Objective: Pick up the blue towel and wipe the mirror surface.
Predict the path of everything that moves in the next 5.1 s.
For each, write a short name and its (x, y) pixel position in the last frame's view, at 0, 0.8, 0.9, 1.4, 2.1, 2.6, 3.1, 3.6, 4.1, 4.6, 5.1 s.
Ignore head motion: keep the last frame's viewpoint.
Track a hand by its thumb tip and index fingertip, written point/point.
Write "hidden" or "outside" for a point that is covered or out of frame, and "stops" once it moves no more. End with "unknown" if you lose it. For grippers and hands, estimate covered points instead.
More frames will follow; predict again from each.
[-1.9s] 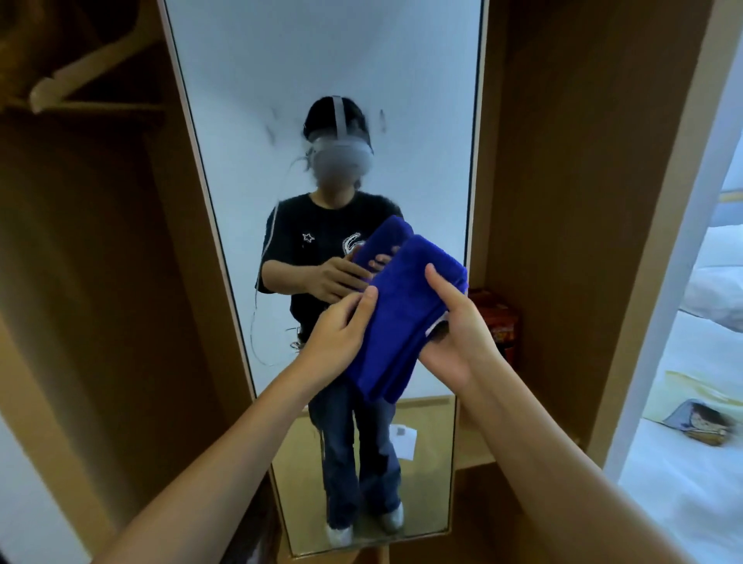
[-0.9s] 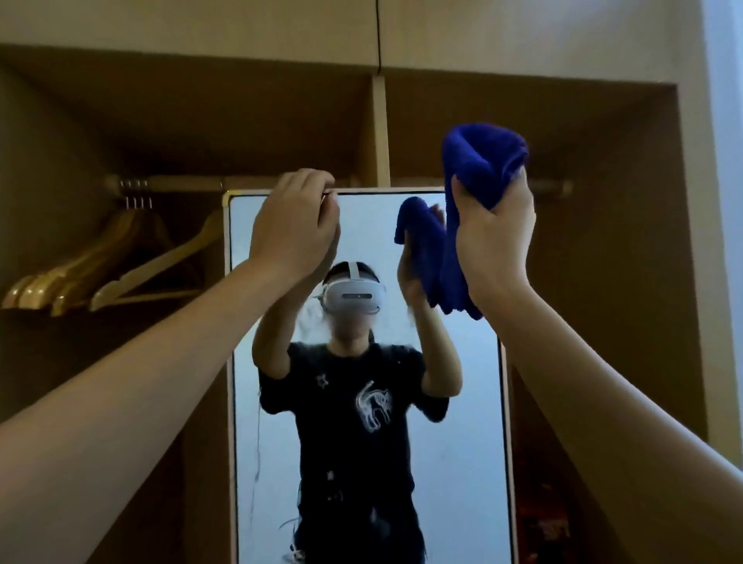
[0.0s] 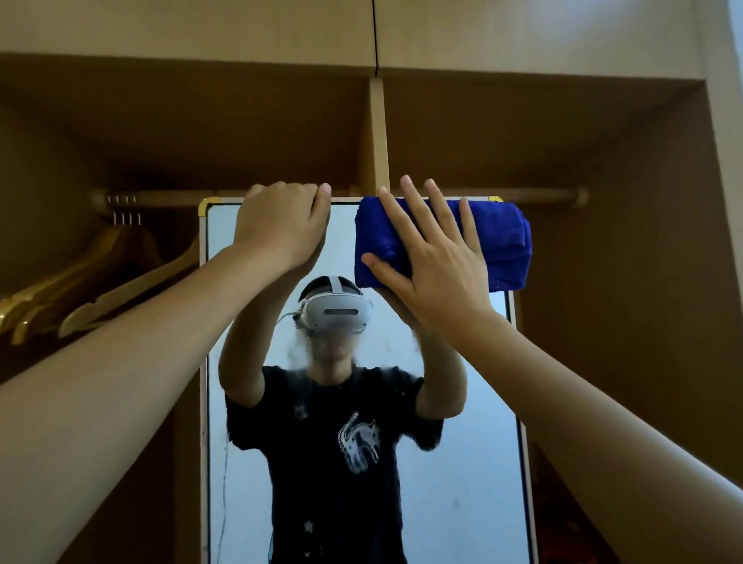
blue towel: (443, 244) (444, 246) (445, 234) (435, 276) (429, 260) (429, 301) (384, 260) (335, 263) (313, 328) (296, 323) (294, 317)
left hand: (325, 177)/(315, 216) (328, 187)/(317, 202) (328, 187)/(318, 204) (324, 197)/(317, 197) (301, 182)/(285, 205) (206, 270)/(199, 257) (200, 302)/(230, 313) (205, 302)/(231, 326) (188, 302)/(228, 301) (187, 305)/(235, 310) (188, 305)/(240, 308)
right hand: (367, 250)/(385, 185) (370, 251)/(400, 204) (372, 236)/(402, 190) (363, 287)/(386, 237) (357, 276)/(378, 224) (353, 310)/(380, 255) (307, 262)/(336, 214) (255, 275)/(282, 221) (235, 352)/(256, 289) (220, 351)/(239, 287) (217, 344)/(240, 280)

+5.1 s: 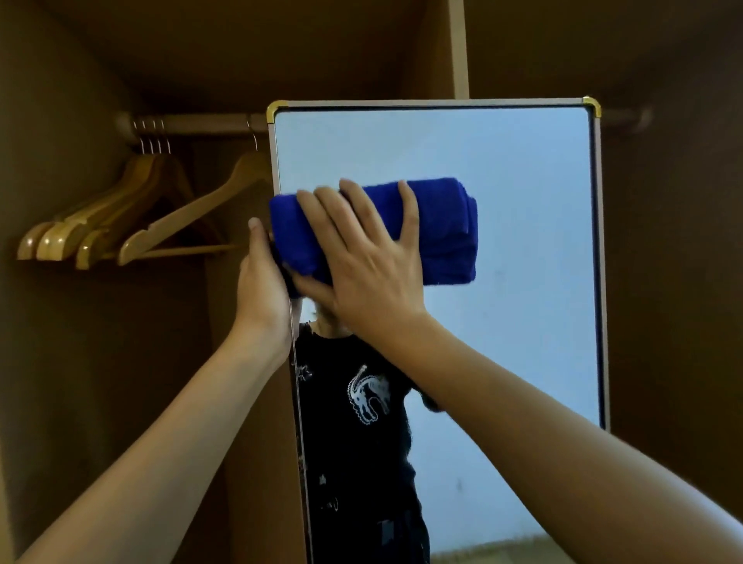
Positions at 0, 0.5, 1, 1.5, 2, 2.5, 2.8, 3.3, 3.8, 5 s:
blue towel: (374, 235) (455, 265) (528, 267) (533, 244) (534, 244) (512, 265) (503, 255) (478, 272) (434, 347) (387, 394)
left hand: (261, 222)/(316, 226) (287, 235)/(310, 246) (289, 259)/(315, 269) (293, 258)/(303, 265) (378, 143)/(353, 99) (416, 140)/(404, 97) (408, 134)/(396, 95) (337, 230)/(318, 191) (290, 370)/(272, 333) (273, 383)/(322, 381)
right hand: (295, 265)/(315, 194) (375, 282)/(402, 220) (452, 273)/(479, 217) (453, 250)/(479, 192) (455, 251)/(476, 197) (429, 278)/(455, 217) (421, 263)/(449, 206) (394, 278)/(423, 221) (359, 372)/(371, 307) (319, 430)/(328, 361)

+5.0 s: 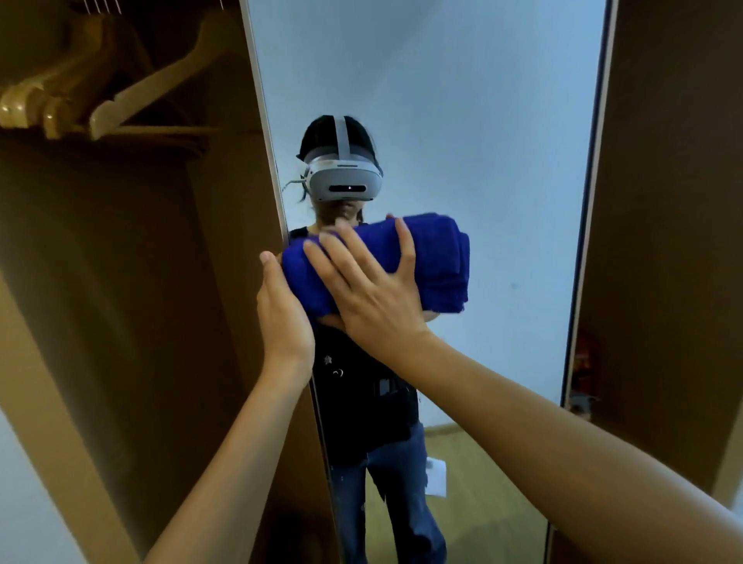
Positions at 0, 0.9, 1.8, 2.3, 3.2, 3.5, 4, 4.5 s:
blue towel: (377, 265) (494, 266) (543, 271) (518, 255) (516, 240) (520, 243) (519, 253) (516, 277)
left hand: (268, 251)/(315, 252) (290, 254)/(293, 244) (474, 287)/(502, 246) (512, 198)/(509, 177) (505, 173)/(482, 163) (509, 174)/(481, 164) (488, 186)/(473, 170) (322, 284)/(277, 252)
right hand: (316, 298)/(320, 233) (421, 281)/(443, 229) (480, 321)/(484, 241) (540, 220)/(519, 195) (556, 183)/(583, 152) (528, 210)/(534, 180) (473, 236)/(505, 193) (479, 262)/(492, 219)

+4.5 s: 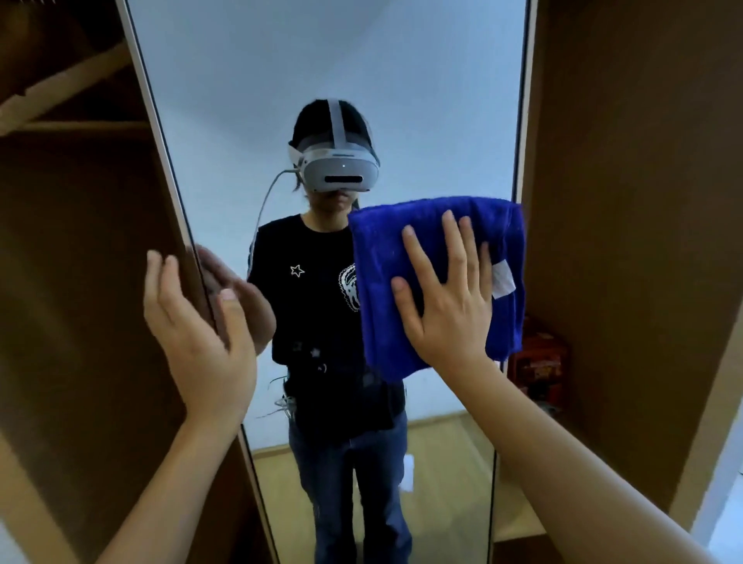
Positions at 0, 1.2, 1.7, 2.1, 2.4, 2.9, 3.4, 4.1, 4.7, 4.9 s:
blue towel: (438, 287) (445, 321) (361, 322) (334, 424) (290, 335) (300, 427) (302, 438) (394, 399) (458, 398) (461, 436)
left hand: (222, 291)/(172, 257) (222, 357)/(221, 340) (230, 386)/(242, 371) (223, 386)/(253, 375) (205, 388)/(240, 362) (198, 394)/(250, 389) (204, 398)/(257, 394) (246, 403)/(229, 380) (253, 438)/(237, 415) (259, 458)/(248, 432)
right hand: (400, 271)/(415, 225) (403, 312)/(424, 261) (320, 316)/(335, 267) (299, 426)/(300, 385) (248, 330)/(263, 277) (263, 422)/(266, 379) (266, 433)/(275, 395) (353, 394)/(370, 351) (416, 390)/(436, 348) (423, 424)/(444, 384)

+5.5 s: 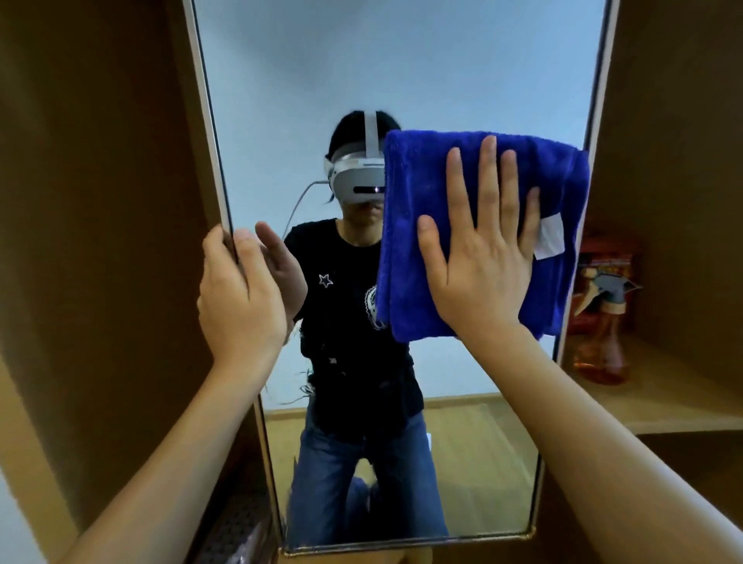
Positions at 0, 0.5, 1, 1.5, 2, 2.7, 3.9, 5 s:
blue towel: (479, 235) (415, 278) (380, 357) (331, 401) (323, 399) (422, 412) (503, 466) (398, 513)
left hand: (238, 231)/(239, 224) (244, 245)/(241, 232) (246, 292)/(256, 281) (207, 326)/(265, 352) (198, 342)/(255, 338) (264, 361)/(257, 337) (271, 384)/(244, 353) (275, 476)/(265, 430)
right hand: (428, 213)/(463, 153) (363, 260)/(389, 198) (330, 336)/(346, 281) (278, 388)/(289, 337) (271, 390)/(287, 335) (379, 395)/(393, 348) (461, 443)/(482, 399) (357, 492)/(375, 452)

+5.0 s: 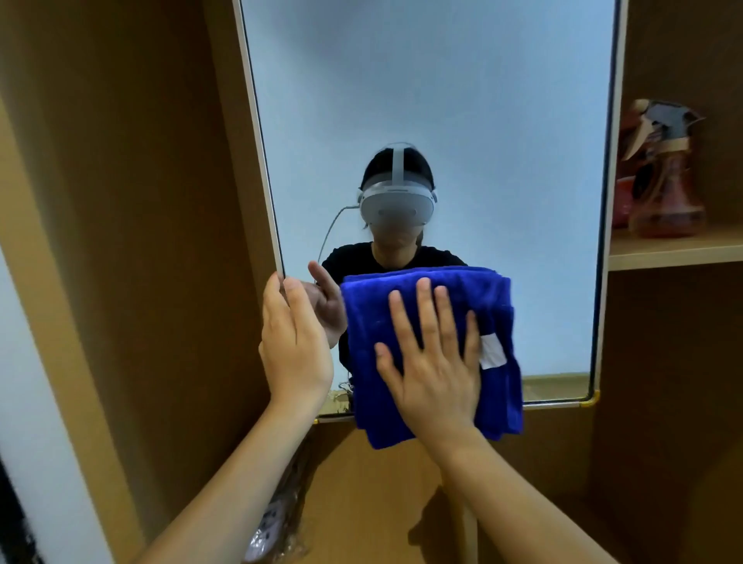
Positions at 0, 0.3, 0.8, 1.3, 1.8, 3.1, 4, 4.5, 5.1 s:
blue towel: (432, 356) (364, 365) (416, 371) (427, 369) (378, 393) (447, 403) outside outside outside
left hand: (289, 277)/(281, 263) (270, 279)/(301, 283) (268, 280)/(309, 291) (267, 278)/(313, 293) (267, 280)/(310, 295) (411, 357)/(406, 345) outside outside outside
right hand: (384, 339)/(403, 286) (316, 356)/(327, 301) (370, 358)/(382, 308) (377, 351)/(395, 300) (326, 383)/(339, 330) (472, 379)/(501, 348) outside outside outside

